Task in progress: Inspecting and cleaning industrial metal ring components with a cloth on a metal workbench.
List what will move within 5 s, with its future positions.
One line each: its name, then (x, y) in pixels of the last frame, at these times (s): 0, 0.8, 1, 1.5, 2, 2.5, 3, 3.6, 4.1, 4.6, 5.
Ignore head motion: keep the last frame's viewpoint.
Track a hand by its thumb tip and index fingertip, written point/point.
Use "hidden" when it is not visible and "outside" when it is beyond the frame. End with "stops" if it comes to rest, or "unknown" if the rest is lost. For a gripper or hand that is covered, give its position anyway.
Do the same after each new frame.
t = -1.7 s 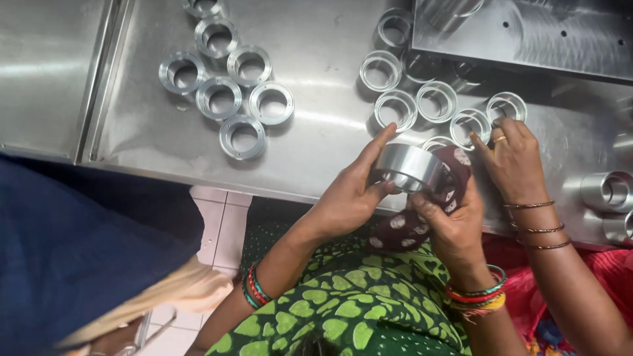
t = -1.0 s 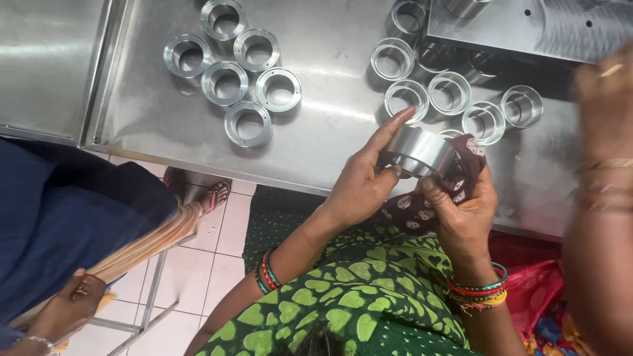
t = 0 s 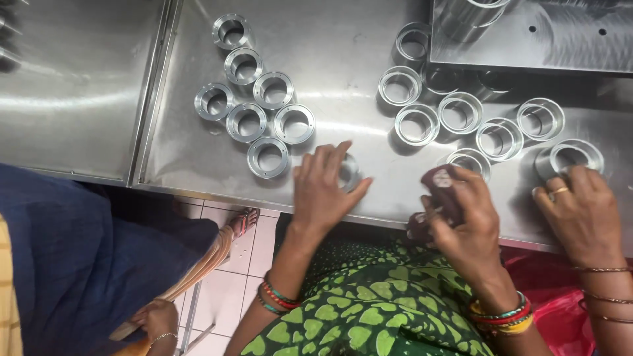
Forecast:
maroon patterned cloth: (440, 198) (471, 201) (457, 189) (423, 228) (446, 187) (467, 188) (445, 206) (431, 203) (410, 179) (424, 197) (414, 196)
steel ring: (341, 171) (285, 163) (285, 163) (285, 163) (285, 163) (285, 163) (285, 163) (285, 163) (285, 163) (263, 172) (229, 163)
steel ring: (416, 126) (410, 140) (394, 166) (423, 201) (427, 197) (432, 191) (415, 176) (366, 178) (372, 168) (312, 162) (275, 162)
steel ring: (268, 157) (268, 157) (268, 157) (268, 157) (268, 157) (268, 157) (268, 157) (268, 157) (268, 157) (268, 157) (186, 191)
left hand: (369, 178)/(346, 141) (399, 168)/(410, 153) (399, 190)/(394, 177) (424, 231)/(425, 212) (431, 227)/(425, 213) (423, 222)/(418, 190) (405, 188)/(415, 139) (327, 142)/(381, 137) (367, 152)/(384, 142) (335, 164)/(314, 138) (297, 179)/(287, 147)
right hand: (422, 205)/(430, 180) (454, 199)/(467, 176) (443, 199)/(457, 175) (426, 200)/(419, 177) (430, 194)/(433, 166) (448, 199)/(459, 165) (424, 207)/(444, 167) (430, 207)/(416, 188) (418, 193)/(407, 160) (425, 206)/(421, 173) (413, 213)/(411, 179)

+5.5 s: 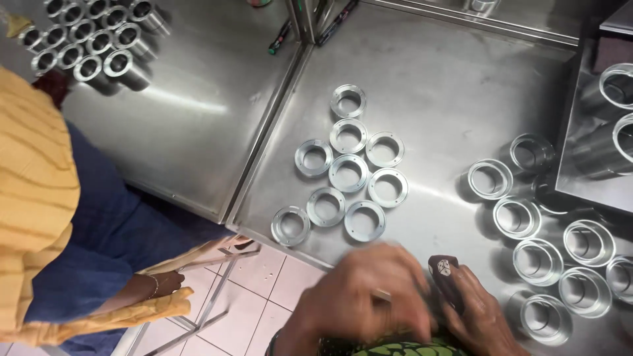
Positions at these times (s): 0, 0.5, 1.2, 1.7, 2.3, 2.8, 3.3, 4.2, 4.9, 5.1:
maroon patterned cloth: (446, 280) (487, 275) (603, 344) (531, 292) (547, 295) (495, 347) (557, 301) (563, 312) (554, 316) (586, 335)
steel ring: (348, 101) (350, 96) (345, 129) stops
steel ring: (348, 135) (353, 132) (383, 133) stops
steel ring: (545, 318) (545, 318) (538, 301) (531, 299) (550, 305) (553, 312) (569, 312) (548, 275) (443, 240) (410, 224)
left hand: (422, 303)/(410, 308) (365, 134)/(350, 98) (479, 311)/(512, 294) (511, 308)/(511, 295) (519, 330)/(517, 313) (537, 346)/(525, 316) (539, 343)/(536, 313) (517, 284)/(526, 230) (453, 250)/(450, 220) (429, 243)/(452, 222)
right hand: (445, 301)/(449, 264) (472, 286)/(490, 261) (587, 317)/(615, 302) (540, 316)/(551, 295) (521, 301)/(531, 274) (516, 298)/(522, 272) (535, 308)/(554, 279) (521, 305)/(558, 276) (548, 326)/(553, 293) (575, 322)/(590, 301)

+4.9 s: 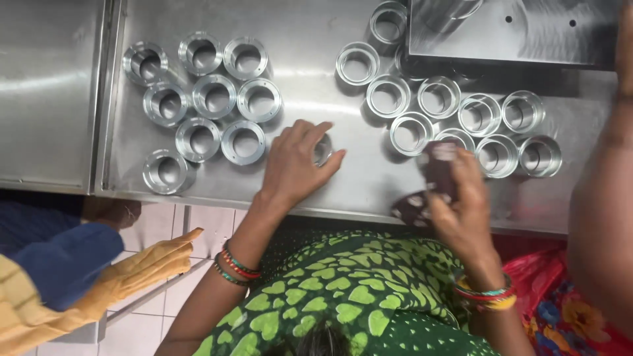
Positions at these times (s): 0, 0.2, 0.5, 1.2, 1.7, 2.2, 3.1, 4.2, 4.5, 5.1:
maroon patterned cloth: (433, 180) (459, 186) (435, 198) (405, 153) (436, 161) (416, 175) (386, 183) (411, 187) (403, 188) (427, 181)
steel ring: (316, 148) (278, 144) (287, 144) stops
steel ring: (411, 133) (411, 133) (403, 131) (408, 178) (406, 160) (371, 119) (309, 106) stops
steel ring: (388, 96) (388, 96) (388, 96) (388, 96) (388, 96) (388, 96) (374, 161) (380, 152) (356, 165) (332, 165)
left hand: (341, 153)/(332, 123) (320, 154)/(332, 125) (383, 166)/(403, 147) (398, 206)/(399, 187) (387, 193)/(389, 158) (358, 119)/(356, 84) (379, 190)/(372, 172) (363, 168)/(381, 113) (347, 155)/(354, 131) (358, 100)/(364, 92)
right hand: (431, 190)/(428, 160) (449, 179)/(460, 155) (445, 178)/(437, 162) (404, 180)/(395, 146) (415, 176)/(426, 140) (399, 169)/(412, 139) (397, 183)/(396, 158) (391, 181)/(411, 145) (393, 177)/(410, 146) (426, 164)/(431, 142)

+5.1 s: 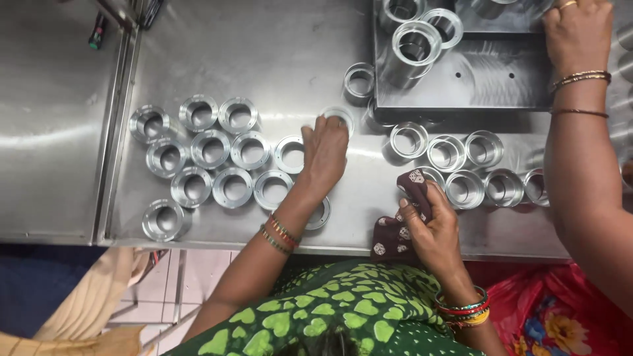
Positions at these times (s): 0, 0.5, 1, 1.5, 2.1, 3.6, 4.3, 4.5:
maroon patterned cloth: (404, 216) (387, 234) (394, 228) (387, 212) (437, 222) (419, 227) (480, 229) (473, 229)
steel ring: (336, 124) (393, 199) (388, 196) (365, 176) (305, 156) stops
steel ring: (430, 181) (430, 181) (430, 181) (430, 181) (430, 181) (428, 191) (396, 216) (389, 220)
left hand: (340, 147)/(344, 140) (386, 227)/(389, 207) (385, 231)/(382, 205) (356, 182)/(359, 144) (347, 178)/(367, 156) (375, 209)/(385, 159) (354, 213)/(367, 205) (378, 211)/(390, 207)
right hand: (401, 200)/(404, 181) (389, 205)/(385, 174) (397, 205)/(393, 179) (374, 207)/(389, 182) (433, 209)/(442, 189) (403, 222)/(415, 187) (474, 215)/(485, 198) (470, 216)/(480, 201)

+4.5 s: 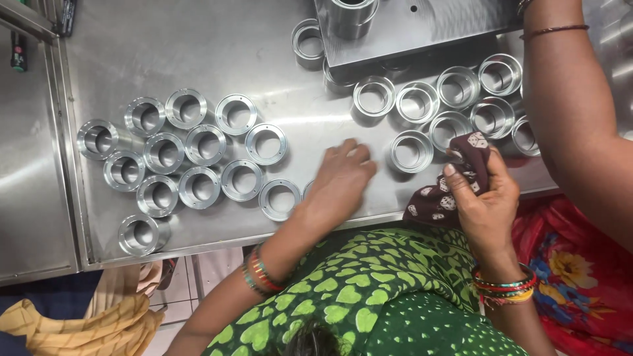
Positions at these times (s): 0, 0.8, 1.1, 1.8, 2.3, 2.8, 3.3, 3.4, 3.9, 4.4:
maroon patterned cloth: (453, 180) (376, 215) (390, 159) (391, 180) (422, 187) (405, 175) (368, 162) (391, 150) (399, 182) (411, 182)
steel ring: (410, 151) (382, 177) (384, 173) (357, 149) (331, 155) (308, 161) stops
steel ring: (374, 96) (374, 96) (374, 96) (374, 96) (374, 96) (382, 148) (362, 173) (384, 168) (362, 151) (299, 112)
left hand: (357, 182)/(368, 175) (375, 212)/(376, 191) (383, 210)/(380, 193) (354, 158)/(348, 114) (326, 145)/(333, 142) (379, 166)/(374, 155) (382, 194)/(380, 182) (384, 195)/(382, 181) (352, 168)/(359, 126) (289, 105)/(294, 85)
right hand: (448, 166)/(456, 148) (379, 182)/(367, 152) (383, 172)/(373, 145) (372, 181)/(379, 146) (415, 171)/(420, 148) (411, 177)/(407, 146) (386, 176)/(374, 144) (387, 173)/(377, 142) (382, 176)/(394, 131) (406, 167)/(411, 142)

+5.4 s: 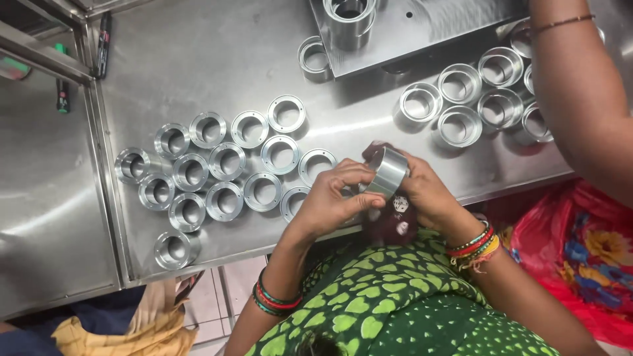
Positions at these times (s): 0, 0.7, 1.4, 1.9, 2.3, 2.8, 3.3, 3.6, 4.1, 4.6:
maroon patterned cloth: (393, 210) (408, 161) (408, 177) (408, 183) (377, 147) (359, 161) (399, 145) (393, 175) (381, 174) (414, 184)
steel ring: (387, 171) (373, 155) (315, 129) (305, 130) stops
steel ring: (315, 55) (315, 55) (315, 55) (300, 67) (323, 131) (352, 174) (368, 157) (355, 148) (345, 142) (360, 187)
left hand: (383, 205)/(383, 185) (358, 177)/(357, 145) (305, 122)/(308, 112) (309, 87)/(304, 78) (328, 140)/(327, 134) (374, 190)/(371, 185) (368, 192)/(359, 165) (343, 164)/(338, 117) (347, 165)/(334, 108) (353, 177)/(355, 164)
right hand: (384, 177)/(373, 148) (386, 172)/(390, 134) (401, 165)/(403, 143) (402, 169)/(400, 151) (379, 161)/(381, 138) (377, 168)/(359, 141) (389, 161)/(383, 127) (376, 171)/(383, 129) (361, 172)/(368, 138) (401, 173)/(406, 149)

